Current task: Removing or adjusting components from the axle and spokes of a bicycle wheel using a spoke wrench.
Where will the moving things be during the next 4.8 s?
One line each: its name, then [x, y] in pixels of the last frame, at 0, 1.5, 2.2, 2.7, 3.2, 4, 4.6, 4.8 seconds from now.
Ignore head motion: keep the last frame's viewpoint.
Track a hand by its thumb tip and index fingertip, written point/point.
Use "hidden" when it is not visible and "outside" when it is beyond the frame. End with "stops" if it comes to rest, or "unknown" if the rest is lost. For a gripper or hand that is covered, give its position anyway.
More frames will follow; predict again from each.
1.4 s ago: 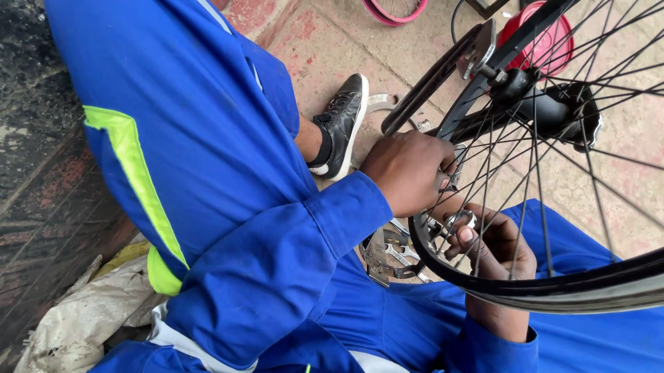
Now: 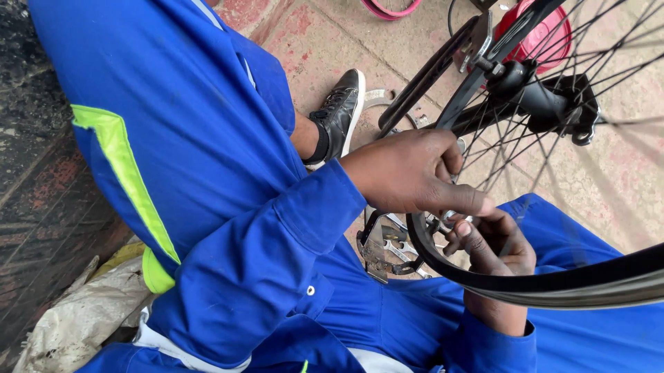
round metal spoke wrench: [454, 219] [469, 213] [466, 214] [456, 214] [442, 220] [436, 214] [432, 215] [434, 224]
left hand: [480, 206]/[450, 176] [434, 171]/[457, 148] [452, 178]/[462, 175] [443, 174]/[449, 182] [445, 170]/[447, 181] [446, 190]/[447, 187] [440, 186]/[446, 188] [447, 191]/[454, 189]
right hand: [464, 223]/[475, 208] [479, 225]/[484, 206] [476, 222]/[479, 206] [461, 221]/[472, 201] [451, 230]/[455, 213] [447, 228]/[443, 197] [445, 221]/[442, 202] [456, 238]/[445, 206]

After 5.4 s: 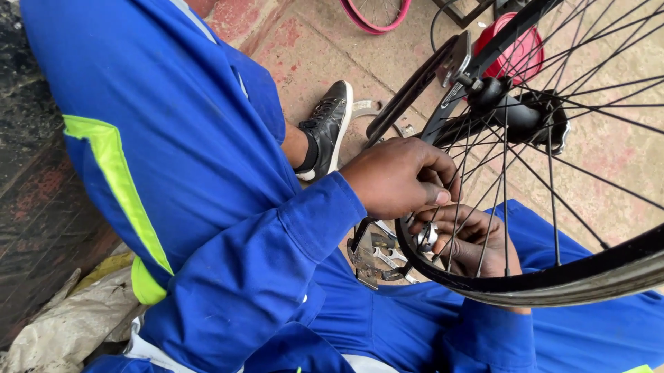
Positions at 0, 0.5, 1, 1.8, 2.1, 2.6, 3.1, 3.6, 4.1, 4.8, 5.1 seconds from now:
round metal spoke wrench: [426, 237] [421, 225] [431, 229] [424, 234] [427, 235] [436, 242] [439, 244] [429, 249] [432, 232] [423, 225] [419, 226]
black spoked bicycle wheel: [521, 122] [522, 120] [520, 117] [518, 118] [520, 118] [524, 124] [535, 136] [524, 137] [515, 120] stops
left hand: [442, 199]/[448, 198] [430, 196]/[445, 182] [434, 202]/[446, 193] [432, 207]/[447, 192] [403, 245]/[447, 180] [416, 252]/[431, 214] [433, 254]/[430, 218] [441, 204]/[447, 192] [433, 213]/[441, 186] [436, 205]/[442, 197] [433, 204]/[440, 196]
right hand: [433, 241]/[429, 214] [426, 243]/[435, 207] [444, 243]/[452, 217] [435, 243]/[438, 230] [436, 242]/[438, 227] [443, 262]/[451, 235] [430, 258]/[431, 235] [431, 256]/[431, 227] [449, 234]/[446, 232] [423, 224]/[443, 212] [419, 220]/[432, 215]

